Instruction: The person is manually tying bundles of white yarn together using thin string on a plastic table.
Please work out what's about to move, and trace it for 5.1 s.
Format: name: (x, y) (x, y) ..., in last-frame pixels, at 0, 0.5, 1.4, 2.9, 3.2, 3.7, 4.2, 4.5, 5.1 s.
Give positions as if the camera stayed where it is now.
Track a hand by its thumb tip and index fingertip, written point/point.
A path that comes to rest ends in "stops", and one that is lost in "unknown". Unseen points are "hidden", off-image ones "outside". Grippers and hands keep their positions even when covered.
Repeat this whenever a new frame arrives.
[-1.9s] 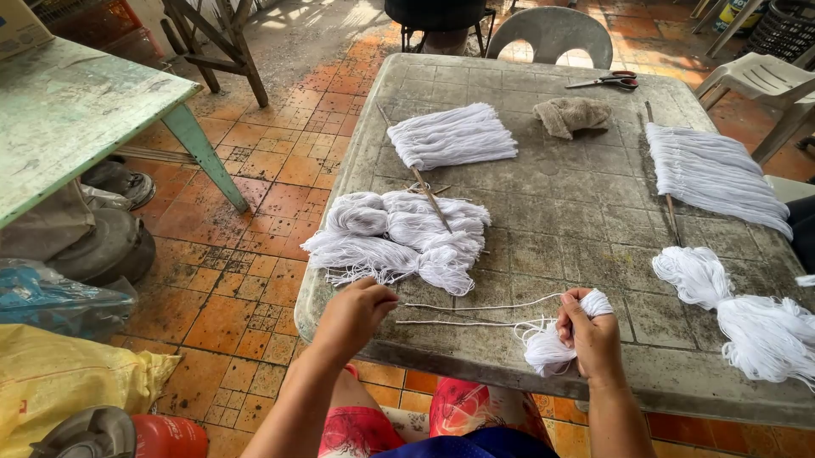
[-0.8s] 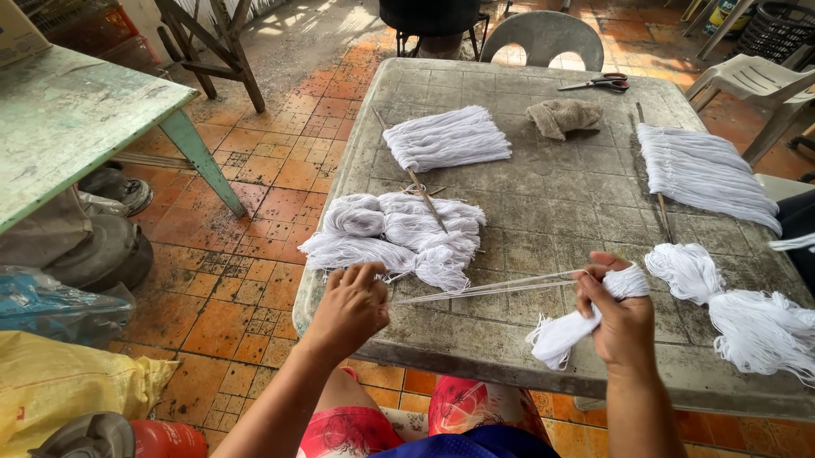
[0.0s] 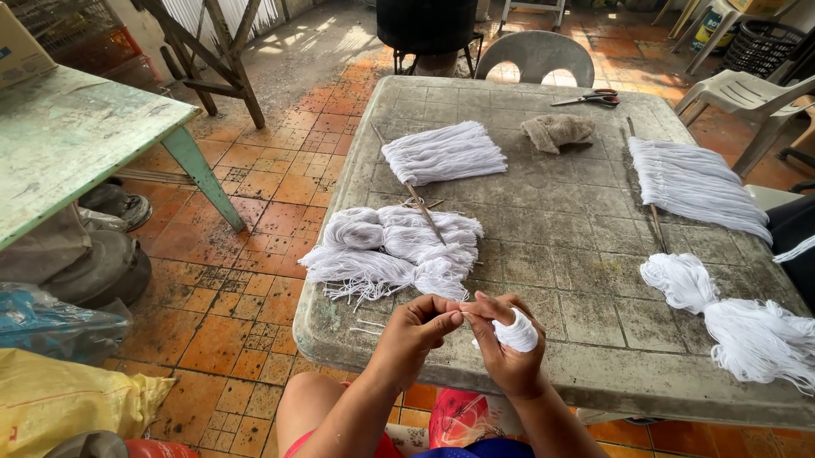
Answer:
white yarn bundle: (516, 333) (466, 346) (492, 330) (519, 291) (639, 295) (529, 327) (551, 347) stops
left hand: (461, 315)/(457, 317) (456, 315)/(454, 320) (455, 314)/(449, 318) (420, 295)/(420, 273) (420, 295)/(421, 273) (482, 321)/(488, 326) (369, 303)/(365, 307) (375, 316)/(375, 316) (392, 320)/(386, 318)
right hand: (471, 316)/(476, 296) (459, 320)/(459, 308) (475, 310)/(471, 317) (502, 262)/(497, 267) (651, 250)/(654, 253) (507, 305)/(499, 311) (540, 315)/(540, 318) (543, 313)/(542, 316) (549, 310)/(547, 311)

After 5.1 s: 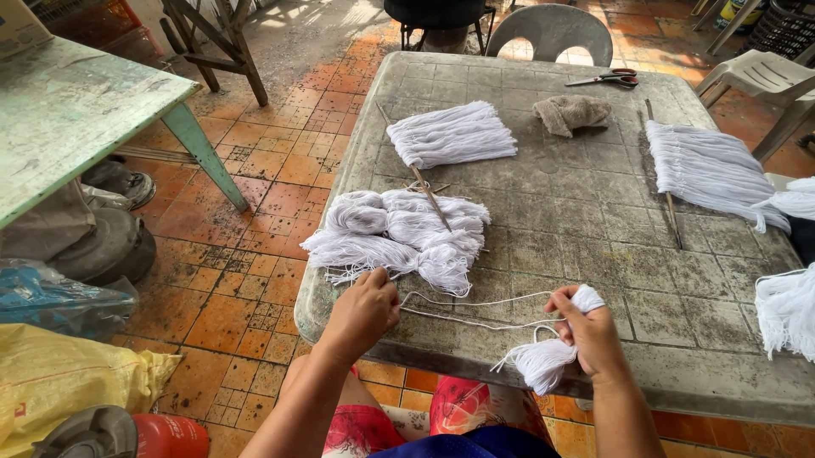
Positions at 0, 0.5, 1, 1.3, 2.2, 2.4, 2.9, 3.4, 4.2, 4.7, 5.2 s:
white yarn bundle: (560, 338) (563, 319) (521, 331) (479, 333) (495, 332) (494, 336) (482, 353) (610, 296) (511, 320) (511, 318) (606, 305)
left hand: (396, 307)/(390, 305) (363, 308)/(358, 308) (466, 316)/(466, 308) (472, 322)/(469, 317) (463, 313)/(459, 317) (465, 312)/(459, 316) (467, 314)/(464, 315) (439, 289)/(437, 286) (413, 273)/(418, 267) (417, 281)/(421, 266) (413, 286)/(421, 255)
right hand: (558, 302)/(555, 302) (542, 290)/(548, 285) (475, 313)/(475, 304) (472, 309)/(464, 312) (474, 311)/(477, 306) (481, 320)/(472, 312) (459, 378)/(464, 371) (587, 267)/(591, 253) (437, 295)/(441, 286) (435, 291)/(440, 290) (611, 267)/(624, 263)

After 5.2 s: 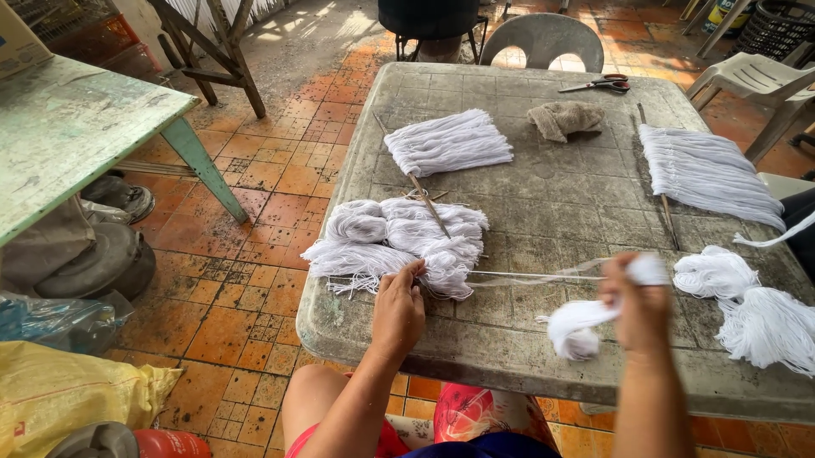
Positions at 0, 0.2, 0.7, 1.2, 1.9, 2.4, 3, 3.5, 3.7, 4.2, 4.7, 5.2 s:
white yarn bundle: (605, 305) (716, 309) (524, 334) (548, 350) (564, 351) (572, 351) (578, 339) (508, 330) (514, 334) (471, 354) (491, 342) (494, 340)
left hand: (413, 291)/(421, 261) (418, 291)/(421, 262) (492, 322)/(497, 329) (374, 292)/(369, 295) (398, 297)/(393, 295) (412, 294)/(407, 294) (390, 304)/(387, 298) (470, 323)/(475, 295) (467, 317)/(470, 301) (484, 340)/(484, 339) (459, 313)/(457, 311) (463, 313)/(456, 318)
right hand: (609, 268)/(621, 263) (747, 258)/(744, 266) (512, 311)/(510, 311) (544, 320)/(545, 324) (571, 315)/(563, 305) (584, 310)/(577, 298) (588, 300)/(593, 283) (468, 319)/(469, 297) (474, 314)/(476, 299) (469, 323)/(460, 332) (473, 314)/(469, 313) (475, 312)/(471, 315)

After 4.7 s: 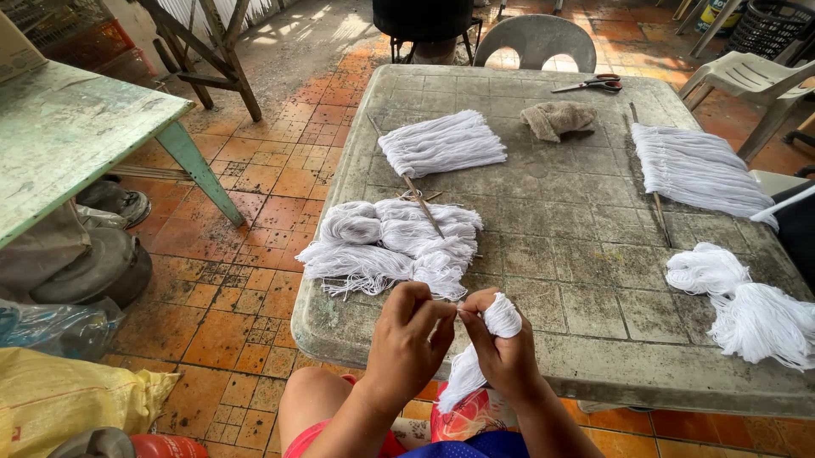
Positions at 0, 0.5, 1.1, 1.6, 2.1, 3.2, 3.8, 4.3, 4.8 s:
white yarn bundle: (484, 341) (486, 339) (525, 346) (572, 320) (532, 329) (719, 335) (542, 348) (557, 355) (554, 354)
hank of loose white yarn strands: (355, 262) (355, 262) (355, 262) (355, 262) (368, 282) (374, 268) stops
left hand: (451, 312)/(450, 310) (456, 312)/(449, 318) (456, 302)/(453, 307) (458, 307)/(453, 301) (465, 320)/(463, 318) (446, 284)/(446, 262) (440, 312)/(443, 322) (415, 338)/(412, 333) (408, 311)/(403, 310)
right hand: (465, 313)/(462, 312) (467, 311)/(464, 314) (542, 322)/(519, 263) (515, 312)/(507, 291) (466, 334)/(465, 293) (795, 294)/(780, 303) (547, 315)/(544, 316) (571, 308)/(571, 308) (564, 307)/(559, 311)

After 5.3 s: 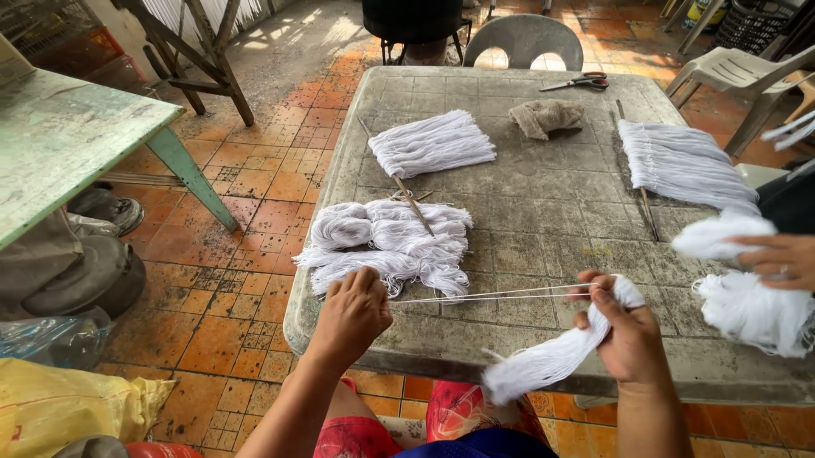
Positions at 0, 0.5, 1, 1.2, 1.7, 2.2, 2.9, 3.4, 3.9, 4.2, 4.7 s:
white yarn bundle: (573, 341) (475, 349) (463, 362) (455, 363) (482, 347) (483, 342) (590, 339) (509, 325) (504, 327) (468, 344) (533, 347)
left hand: (384, 305)/(381, 295) (466, 334)/(467, 309) (453, 355)/(464, 356) (450, 328)/(445, 329) (453, 332)/(451, 332) (452, 323)/(448, 327) (434, 299)/(432, 295) (399, 274)/(401, 278) (271, 276)/(259, 293) (436, 313)/(431, 315) (351, 302)/(335, 289)
right hand: (595, 295)/(594, 296) (457, 329)/(453, 326) (455, 330)/(452, 339) (452, 326)/(455, 320) (462, 324)/(458, 325) (495, 308)/(490, 317) (664, 301)/(678, 278) (458, 313)/(453, 268) (442, 320)/(448, 275) (445, 326)/(436, 321) (501, 322)/(496, 318)

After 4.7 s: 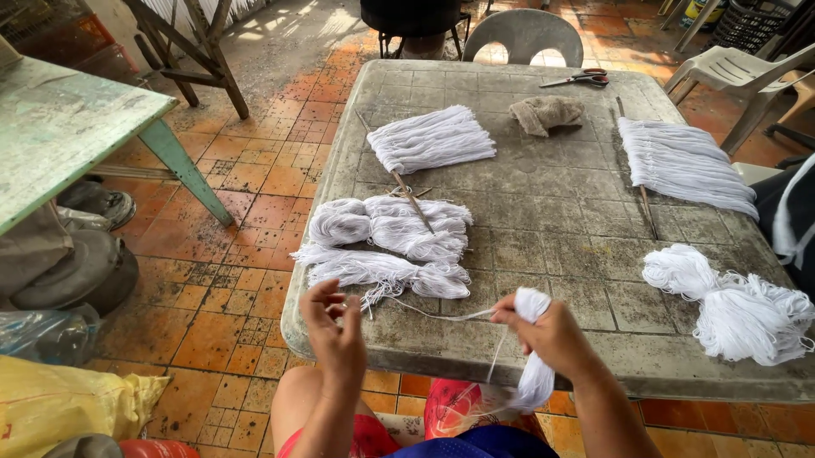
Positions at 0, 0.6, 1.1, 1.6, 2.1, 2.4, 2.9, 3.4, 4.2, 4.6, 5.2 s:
white yarn bundle: (535, 346) (543, 355) (549, 358) (546, 360) (571, 348) (543, 323) (490, 350) (457, 368) (485, 345) (472, 349) (589, 297)
left hand: (352, 299)/(336, 286) (410, 312)/(411, 319) (391, 313)/(390, 312) (387, 312)/(381, 313) (369, 313)/(371, 302) (396, 298)/(400, 287) (451, 327)/(447, 328) (462, 329)/(457, 335) (450, 319)/(447, 320) (459, 321)/(457, 322) (429, 287)/(428, 264)
right hand: (502, 321)/(497, 317) (544, 306)/(541, 311) (558, 305)/(553, 309) (551, 306)/(546, 308) (592, 311)/(585, 309) (502, 313)/(511, 308) (461, 326)/(458, 324) (457, 331)/(453, 317) (467, 326)/(458, 316) (477, 352)/(475, 358) (556, 284)/(548, 277)

